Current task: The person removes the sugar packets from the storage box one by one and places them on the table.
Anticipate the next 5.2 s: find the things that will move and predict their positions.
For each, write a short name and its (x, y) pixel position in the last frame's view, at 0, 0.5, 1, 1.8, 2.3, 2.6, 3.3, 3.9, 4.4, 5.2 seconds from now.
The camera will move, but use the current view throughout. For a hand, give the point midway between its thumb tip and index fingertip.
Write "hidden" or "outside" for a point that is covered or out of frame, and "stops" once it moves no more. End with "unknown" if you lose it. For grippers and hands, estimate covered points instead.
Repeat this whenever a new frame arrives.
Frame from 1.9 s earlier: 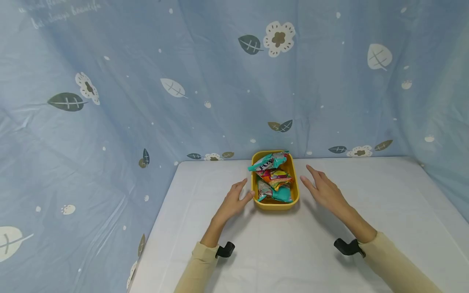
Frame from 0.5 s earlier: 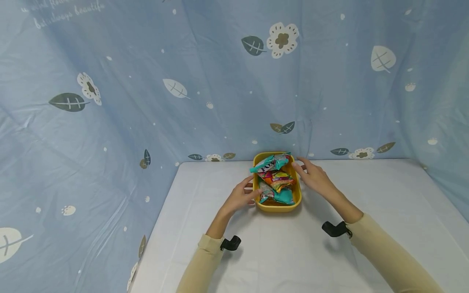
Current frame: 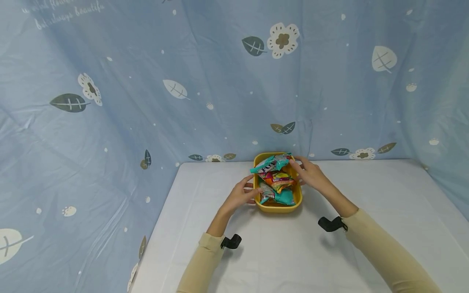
right hand: (293, 160) (288, 158) (286, 158) (281, 156) (277, 156) (278, 156) (280, 159) (280, 159) (281, 159) (285, 158)

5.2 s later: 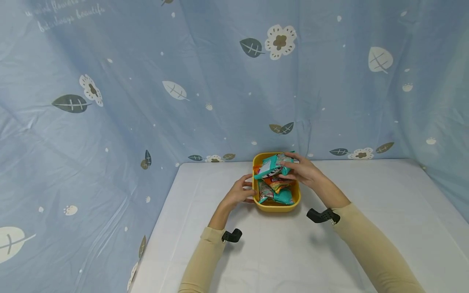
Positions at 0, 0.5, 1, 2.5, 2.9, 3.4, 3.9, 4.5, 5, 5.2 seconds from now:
teal candy packet: (276, 166) (281, 165) (287, 166) (303, 167) (308, 167) (314, 169) (319, 171) (321, 172) (321, 175) (321, 176)
right hand: (283, 158) (288, 157) (294, 157) (313, 159) (319, 161) (326, 164) (331, 165) (335, 167) (335, 170) (334, 171)

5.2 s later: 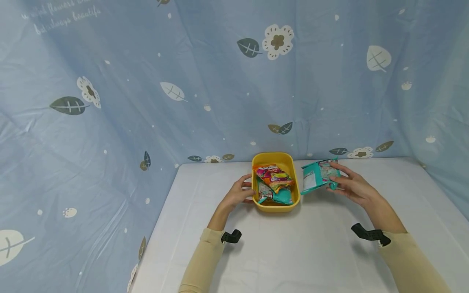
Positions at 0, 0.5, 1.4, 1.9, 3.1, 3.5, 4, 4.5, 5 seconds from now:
teal candy packet: (320, 176) (320, 178) (321, 181) (322, 184) stops
right hand: (333, 171) (332, 173) (333, 178) (333, 179) (334, 184) stops

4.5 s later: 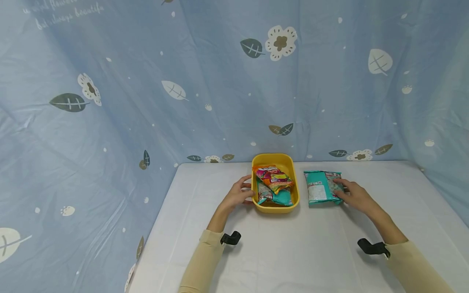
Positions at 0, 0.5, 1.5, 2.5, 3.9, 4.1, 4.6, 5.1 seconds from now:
right hand: (335, 187) (335, 187) (329, 184) (310, 184) (284, 173) (282, 170) (280, 169) (275, 169)

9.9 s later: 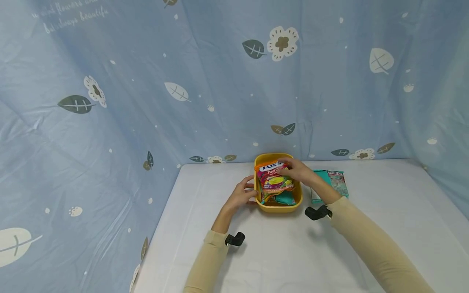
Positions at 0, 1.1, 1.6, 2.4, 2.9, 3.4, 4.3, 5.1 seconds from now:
orange and pink fruit candy packet: (276, 178) (277, 178) (280, 176) (285, 175) (292, 174) (302, 173) (321, 175) (336, 174)
right hand: (277, 166) (280, 166) (283, 163) (290, 162) (297, 161) (307, 160) (329, 162) (347, 161)

